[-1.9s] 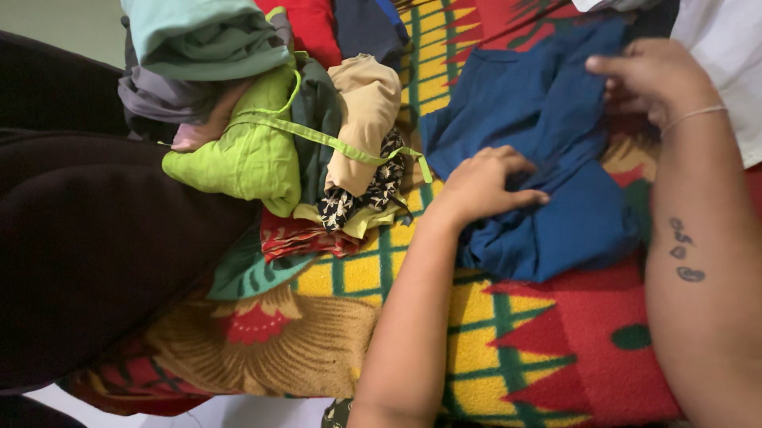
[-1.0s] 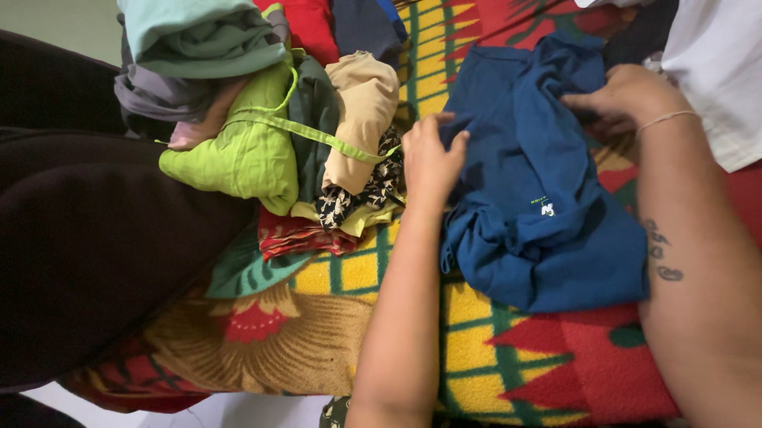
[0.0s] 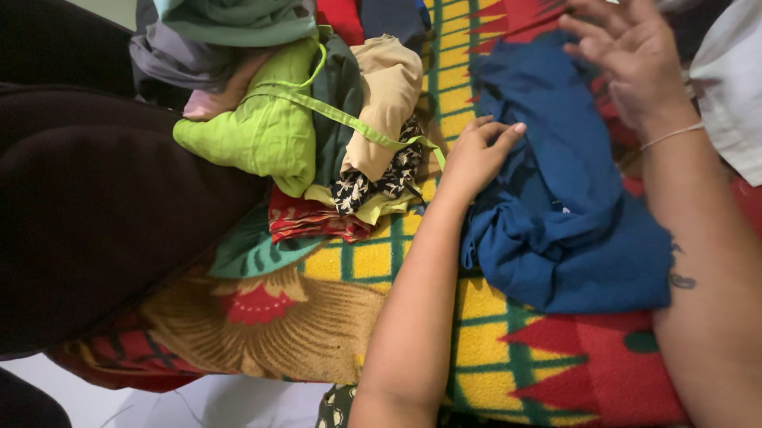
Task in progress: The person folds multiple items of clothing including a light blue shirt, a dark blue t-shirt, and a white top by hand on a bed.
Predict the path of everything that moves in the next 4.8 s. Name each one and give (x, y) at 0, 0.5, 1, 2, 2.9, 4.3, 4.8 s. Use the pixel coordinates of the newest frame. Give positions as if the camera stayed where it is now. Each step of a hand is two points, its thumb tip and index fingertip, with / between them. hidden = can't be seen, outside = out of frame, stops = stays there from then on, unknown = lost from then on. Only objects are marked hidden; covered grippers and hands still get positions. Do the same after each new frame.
dark blue t-shirt: (560, 184) (561, 183) (560, 170) (560, 198) (511, 89) (525, 80) (546, 136)
left hand: (523, 129)/(513, 130) (517, 131)/(506, 136) (515, 122)/(509, 133) (541, 148)/(535, 145) (448, 98)/(431, 97) (447, 116)/(438, 99) (446, 104)/(441, 113)
right hand: (596, 46)/outside (534, 124)/(553, 83) (578, 36)/(584, 23) (551, 89)/(529, 77) outside (505, 158)/(487, 99) (490, 117)/(480, 105)

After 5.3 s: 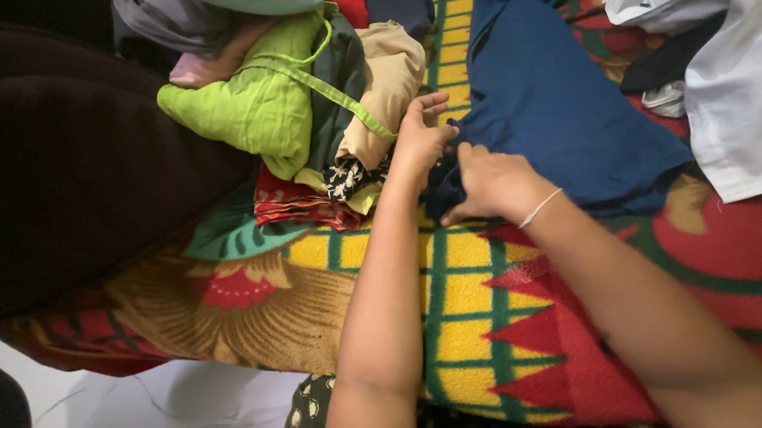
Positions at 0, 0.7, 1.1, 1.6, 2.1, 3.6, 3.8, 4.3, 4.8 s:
dark blue t-shirt: (554, 119) (560, 124) (561, 125) (565, 103) (548, 105) (529, 95) (536, 96) (508, 79) (511, 85)
left hand: (455, 132)/(444, 98) (456, 132)/(452, 100) (447, 128)/(448, 105) (468, 129)/(476, 107) (480, 141)/(490, 121) (512, 184)/(556, 124) (515, 168)/(543, 112) (476, 111)/(480, 120) (474, 106)/(485, 115)
right hand: (449, 222)/(469, 160) (437, 233)/(462, 170) (442, 198)/(452, 174) (611, 97)/(652, 54) (586, 126)/(642, 82) (559, 125)/(602, 71) (565, 104)/(584, 61) (553, 104)/(552, 38) (560, 120)/(543, 86)

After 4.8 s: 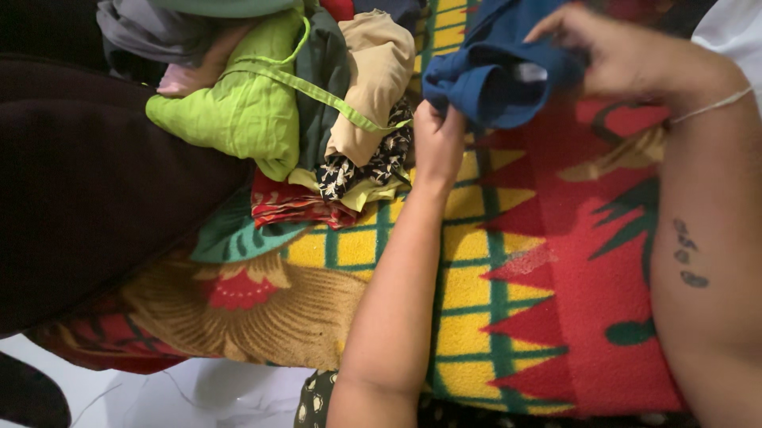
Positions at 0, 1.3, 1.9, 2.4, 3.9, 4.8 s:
dark blue t-shirt: (500, 65) (520, 42) (521, 86) (523, 140) (525, 124) (521, 107)
left hand: (462, 91)/(475, 100) (473, 90)/(457, 74) (446, 71)/(447, 77) (497, 95)/(490, 91) (510, 123)/(487, 96) (481, 131)/(472, 103)
right hand: (555, 98)/(535, 63) (485, 149)/(470, 77) (479, 190)/(487, 161) (552, 54)/(579, 24) (517, 74)/(503, 52) (521, 282)/(472, 186)

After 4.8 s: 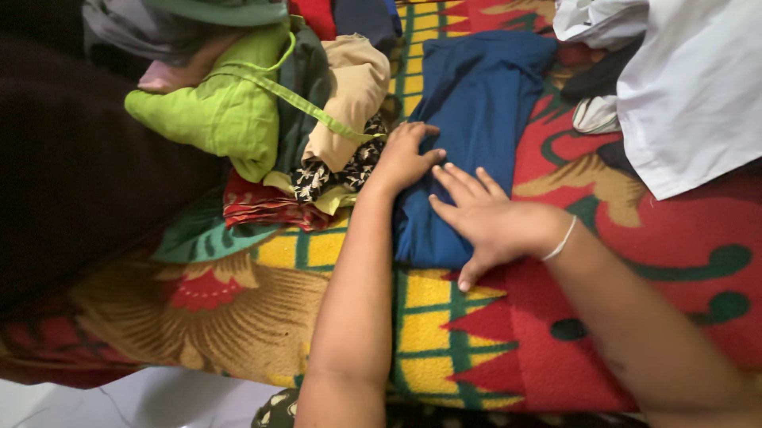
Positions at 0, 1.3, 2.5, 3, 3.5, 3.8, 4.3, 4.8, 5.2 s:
dark blue t-shirt: (473, 137) (479, 100) (485, 111) (487, 113) (482, 100) (484, 102) (484, 106) (489, 148) (476, 134)
left hand: (441, 156)/(435, 131) (425, 129)/(418, 108) (461, 121)/(425, 87) (428, 112)/(412, 123) (434, 129)/(415, 111) (439, 130)/(419, 106) (432, 112)/(412, 95) (445, 117)/(423, 94) (445, 122)/(433, 107)
right hand: (469, 283)/(431, 199) (457, 191)/(438, 130) (508, 103)/(535, 75) (560, 83)/(552, 82) (468, 160)/(467, 111) (484, 163)/(472, 108) (488, 145)/(471, 108) (524, 114)/(524, 90) (461, 199)/(458, 119)

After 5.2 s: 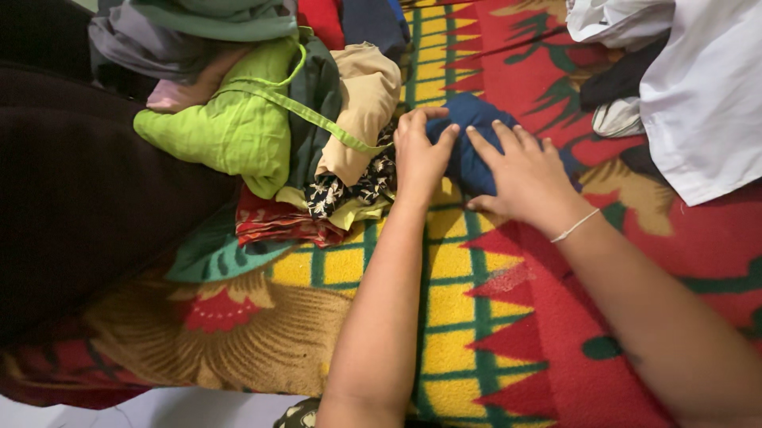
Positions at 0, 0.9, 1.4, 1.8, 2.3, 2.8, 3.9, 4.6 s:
dark blue t-shirt: (488, 140) (534, 63) (417, 16) outside outside stops
left hand: (455, 129)/(442, 114) (436, 95)/(435, 88) (374, 99)/(407, 70) (377, 100)/(407, 76) (419, 133)/(423, 127) (432, 167)/(412, 151) (609, 120)/(599, 113) (605, 75)/(639, 94)
right hand: (475, 208)/(469, 126) (549, 86)/(561, 44) unknown

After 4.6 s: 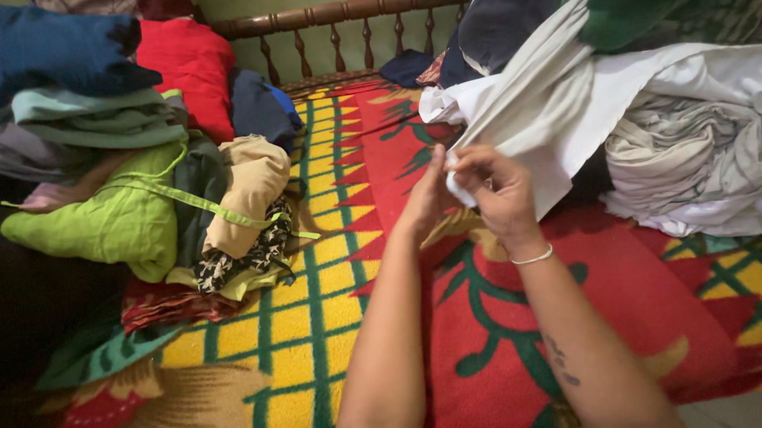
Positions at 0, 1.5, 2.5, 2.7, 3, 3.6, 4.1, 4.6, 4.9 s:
off-white top: (530, 101) (364, 156) (375, 145) (339, 180) (357, 177) (369, 177) (379, 180) (358, 171) (358, 179)
white shirt: (577, 131) (577, 131) (525, 154) (517, 143) (532, 128) (533, 130) (548, 121) (533, 123) (533, 123)
dark green garment: (631, 21) (614, 93) (619, 117) (605, 119) (620, 126) (641, 96) (651, 26) (586, 57) hidden
left hand: (436, 148)/(467, 159) (230, 202)/(236, 170) (351, 167)/(346, 155) (312, 183)/(309, 176) (329, 180)/(323, 172) (347, 180)/(337, 174) (363, 191)/(348, 175) (322, 171)/(321, 160) (261, 166)/(283, 163)
right hand: (459, 175)/(459, 168) (617, 149)/(676, 124) (501, 189)/(572, 139) (520, 182)/(571, 137) (546, 156)/(574, 116) (552, 144)/(599, 89) (589, 81)/(626, 60) (378, 188)/(397, 166) (413, 173)/(401, 163)

